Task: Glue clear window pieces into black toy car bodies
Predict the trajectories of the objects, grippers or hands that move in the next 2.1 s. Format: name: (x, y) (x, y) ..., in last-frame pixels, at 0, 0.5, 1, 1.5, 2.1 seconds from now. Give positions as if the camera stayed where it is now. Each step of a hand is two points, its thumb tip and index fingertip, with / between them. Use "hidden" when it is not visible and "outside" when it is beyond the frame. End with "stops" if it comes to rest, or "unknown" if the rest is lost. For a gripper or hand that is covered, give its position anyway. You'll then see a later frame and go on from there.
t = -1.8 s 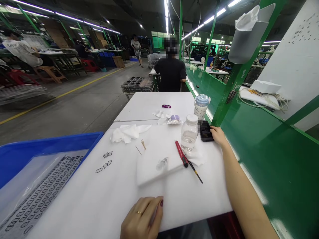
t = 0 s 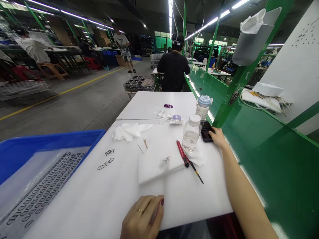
right hand: (208, 130)/(210, 128) (201, 132)/(210, 128) (208, 127)/(210, 127) (213, 132)/(211, 126) (211, 131)/(210, 128)

